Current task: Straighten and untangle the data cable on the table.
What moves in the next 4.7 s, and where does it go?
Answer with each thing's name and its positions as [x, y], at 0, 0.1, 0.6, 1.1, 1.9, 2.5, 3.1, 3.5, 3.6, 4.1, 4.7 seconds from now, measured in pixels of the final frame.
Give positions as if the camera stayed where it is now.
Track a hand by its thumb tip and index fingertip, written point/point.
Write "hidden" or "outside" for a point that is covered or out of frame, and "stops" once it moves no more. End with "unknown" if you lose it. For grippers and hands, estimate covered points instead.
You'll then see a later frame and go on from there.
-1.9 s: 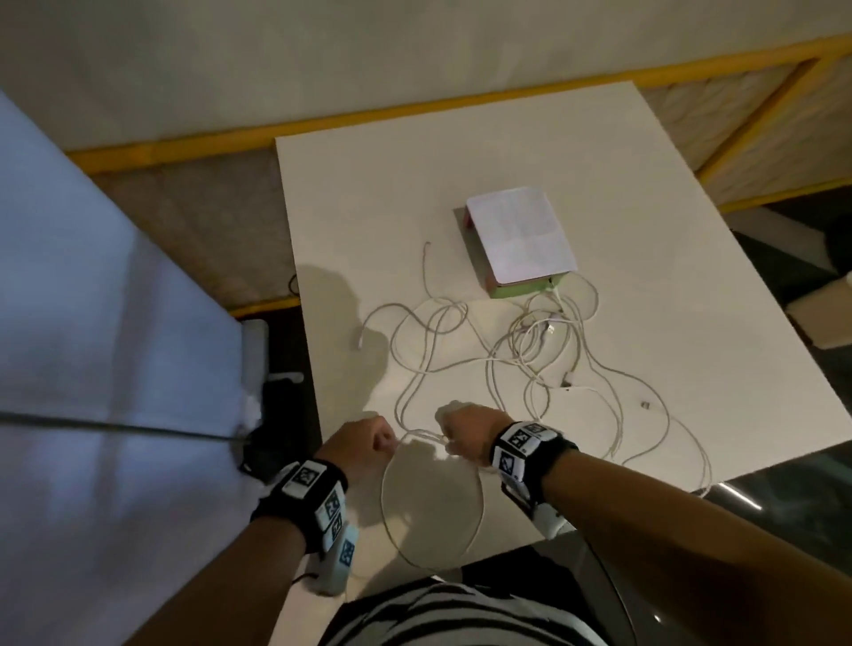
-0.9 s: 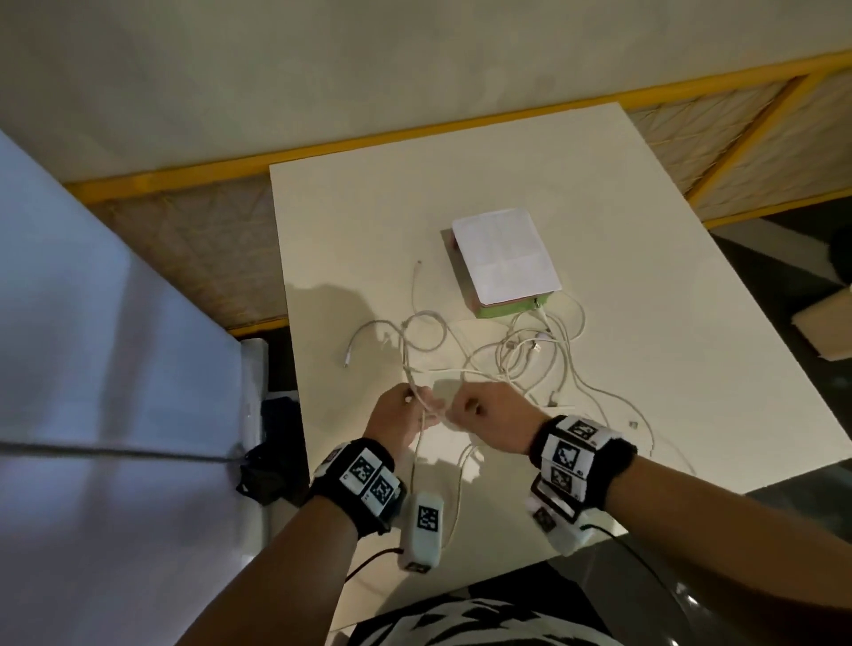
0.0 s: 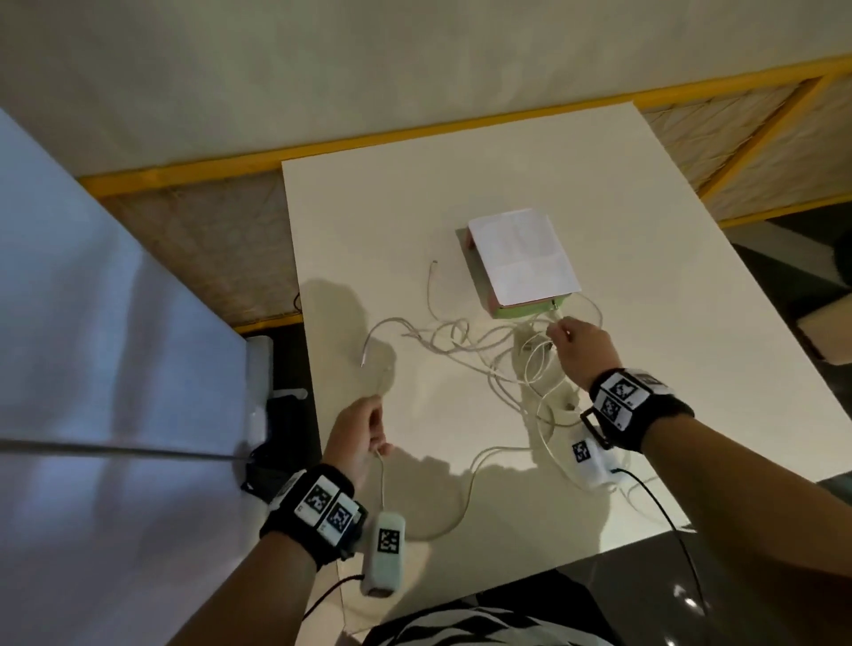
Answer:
bunch of white data cables: [506, 366] [508, 366] [520, 376] [526, 385] [524, 370] [498, 370] [501, 364] [518, 365] [526, 364] [524, 356] [533, 389]
left hand: [379, 404]/[378, 420] [367, 388]/[374, 411] [364, 331]/[380, 332] [435, 354]/[435, 367] [436, 317]/[457, 333] [422, 341]/[433, 358] [529, 369]/[526, 392] [445, 294]/[468, 328] [423, 283]/[449, 312] [428, 328]/[444, 354] [350, 374]/[378, 383]
right hand: [555, 325]/[556, 343] [548, 358]/[556, 370] [516, 448]/[486, 411] [529, 438]/[524, 434] [549, 414]/[548, 383] [536, 330]/[532, 342] [530, 307]/[513, 310] [496, 409]/[495, 373] [499, 406]/[496, 359] [497, 371]/[488, 376] [662, 404]/[665, 419]

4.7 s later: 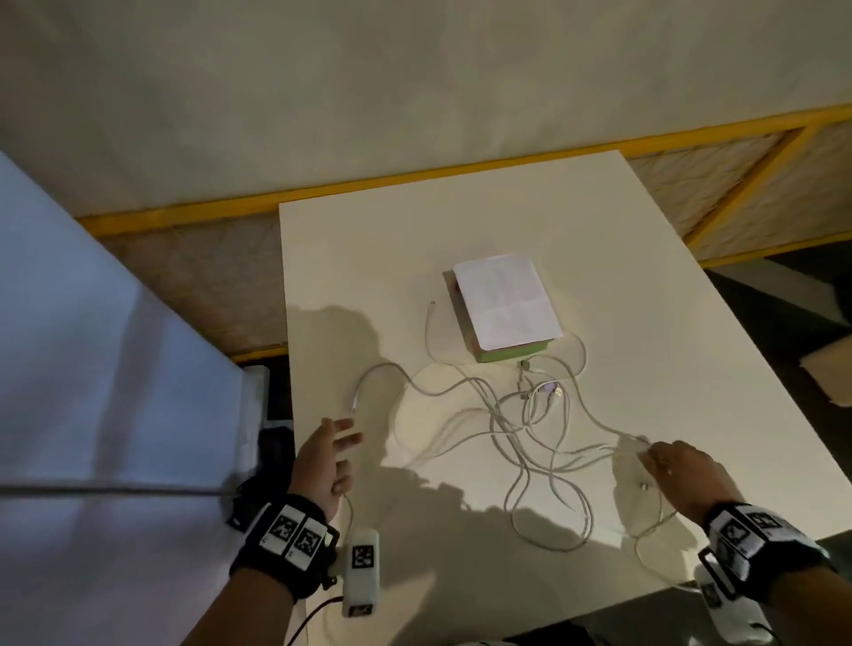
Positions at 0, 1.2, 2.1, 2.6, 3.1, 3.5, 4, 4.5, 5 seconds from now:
bunch of white data cables: [516, 433] [525, 428] [514, 438] [525, 427] [514, 419] [499, 428] [507, 432] [474, 402] [468, 431]
left hand: [327, 418]/[356, 428] [341, 404]/[347, 428] [512, 412]/[497, 416] [472, 392]/[483, 409] [467, 394]/[476, 408] [445, 392]/[460, 411] [422, 391]/[441, 404] [410, 395]/[413, 405] [477, 444]/[479, 439]
right hand: [644, 455]/[648, 470] [428, 470]/[423, 457] [490, 394]/[480, 380] [487, 438]/[485, 437] [485, 447]/[472, 440] [483, 419]/[481, 425] [449, 471]/[451, 449] [489, 380]/[487, 392] [468, 393]/[467, 403]

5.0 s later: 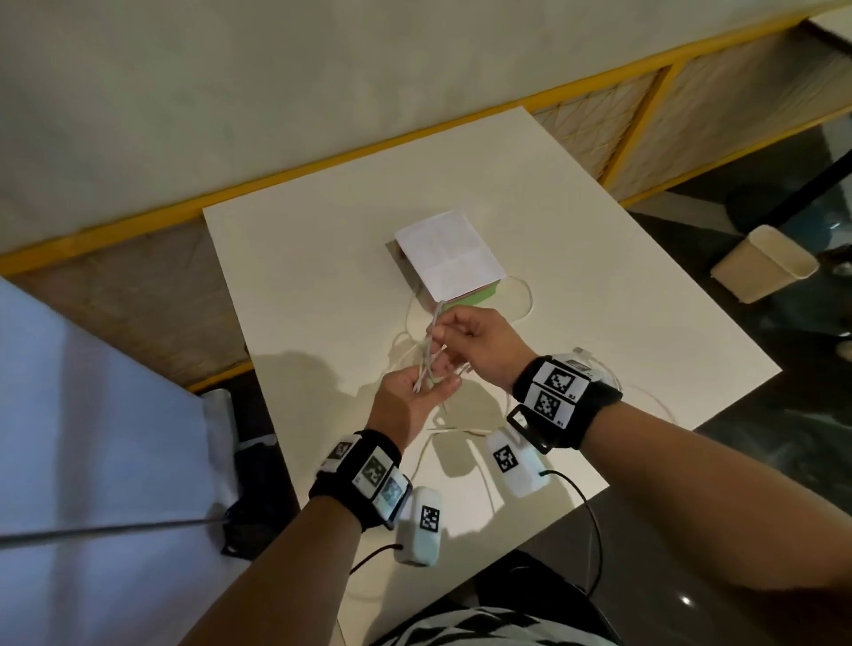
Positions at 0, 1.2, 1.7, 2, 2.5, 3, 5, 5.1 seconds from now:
bunch of white data cables: [439, 366] [449, 359] [483, 379] [508, 382] [418, 372] [413, 363] [532, 371] [536, 373]
left hand: [451, 377]/[452, 374] [284, 337]/[311, 344] [300, 347]/[321, 349] [248, 376]/[279, 370] [246, 397]/[277, 393] [317, 346]/[335, 350] [221, 366]/[222, 383] [229, 366]/[229, 382]
right hand: [432, 331]/[433, 339] [490, 338]/[504, 344] [588, 373]/[616, 393] [669, 398]/[672, 384] [396, 339]/[410, 339] [392, 336]/[393, 338] [640, 360]/[636, 354] [636, 367]/[632, 370]

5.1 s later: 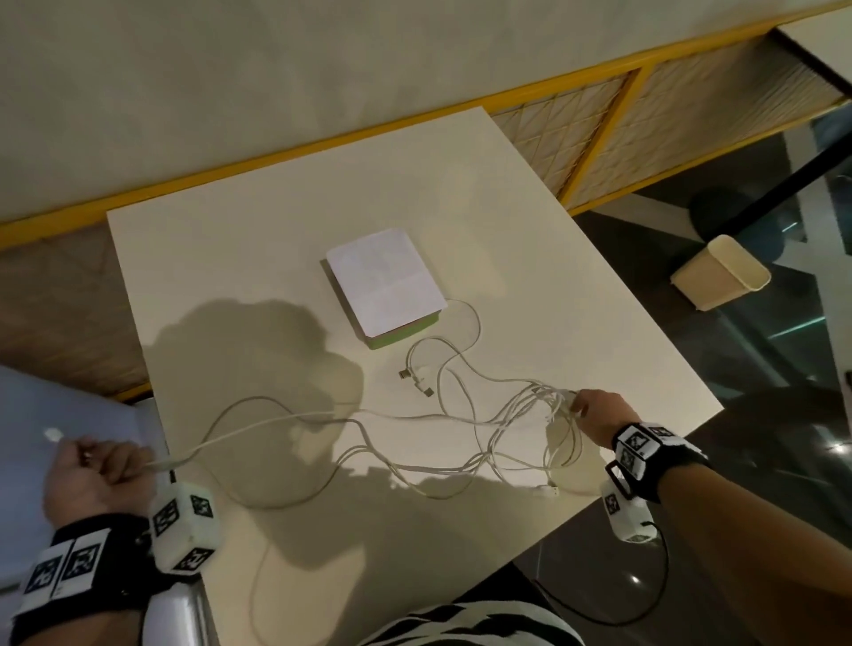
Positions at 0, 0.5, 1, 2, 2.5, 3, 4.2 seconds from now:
bunch of white data cables: [466, 429] [477, 438] [383, 433] [428, 424] [443, 415] [446, 418] [392, 416]
left hand: [84, 442]/[86, 459] [136, 414]/[131, 435] [310, 372]/[328, 382] [123, 400]/[128, 413] [77, 425]/[79, 437] [84, 428]/[82, 438] [142, 475]/[152, 486]
right hand: [579, 409]/[575, 410] [623, 369]/[623, 373] [369, 360]/[377, 364] [513, 385]/[514, 387] [548, 351]/[573, 375] [583, 348]/[590, 377] [467, 313]/[475, 303]

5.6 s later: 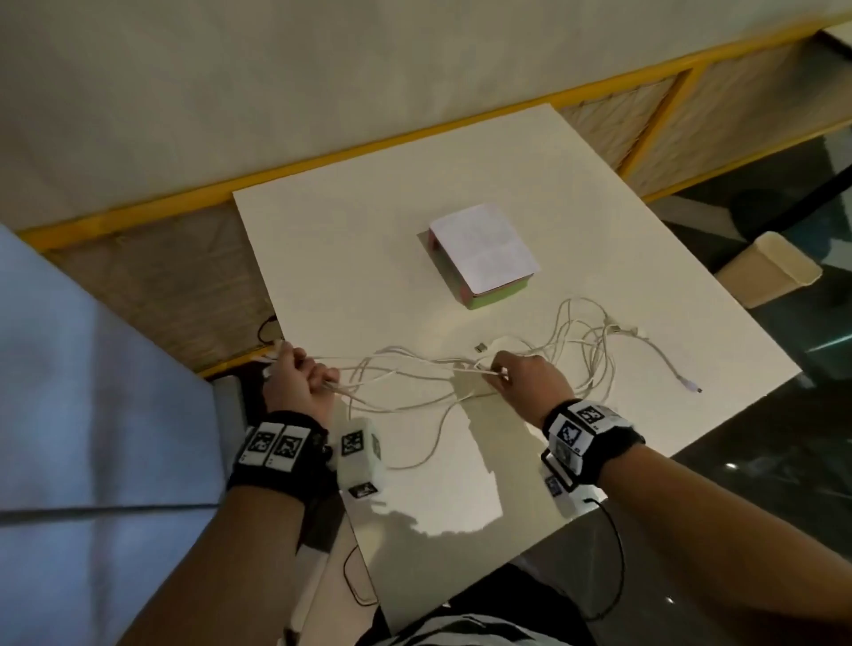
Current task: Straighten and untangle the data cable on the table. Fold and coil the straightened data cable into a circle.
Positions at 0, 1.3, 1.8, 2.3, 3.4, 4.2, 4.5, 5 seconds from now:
bunch of white data cables: [466, 366] [522, 355] [522, 352] [518, 343] [540, 317] [536, 345] [539, 344] [538, 333]
left hand: [291, 342]/[303, 356] [237, 359]/[257, 366] [252, 355]/[261, 363] [287, 356]/[300, 364] [438, 362]/[431, 310] [408, 341]/[416, 347] [425, 347]/[434, 359] [439, 360]/[446, 375]
right hand: [485, 372]/[494, 372] [770, 321]/[779, 359] [702, 336]/[708, 328] [363, 408]/[350, 347] [443, 338]/[478, 348] [436, 408]/[446, 407] [448, 345]/[444, 346] [433, 313]/[425, 327]

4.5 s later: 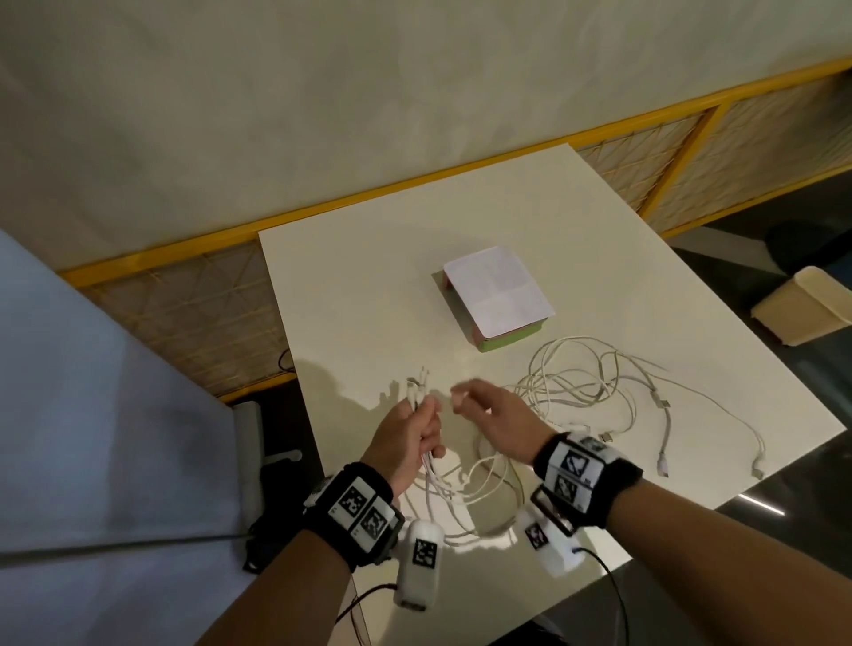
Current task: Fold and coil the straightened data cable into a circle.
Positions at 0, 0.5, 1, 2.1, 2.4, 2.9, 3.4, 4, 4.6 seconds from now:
bunch of white data cables: [546, 400] [545, 388] [544, 381] [543, 395] [546, 397] [539, 417] [505, 411] [524, 414] [599, 416]
left hand: [429, 397]/[437, 411] [442, 413]/[449, 428] [430, 413]/[428, 423] [328, 383]/[338, 396] [337, 396]/[349, 406] [277, 391]/[278, 403] [250, 386]/[251, 401] [283, 435]/[278, 446] [295, 438]/[294, 450]
right hand: [452, 398]/[449, 396] [438, 362]/[431, 376] [424, 368]/[428, 366] [468, 449]/[488, 454] [468, 424]/[477, 440] [488, 473]/[496, 462] [550, 418]/[575, 432] [627, 416]/[632, 396] [377, 456]/[389, 452]

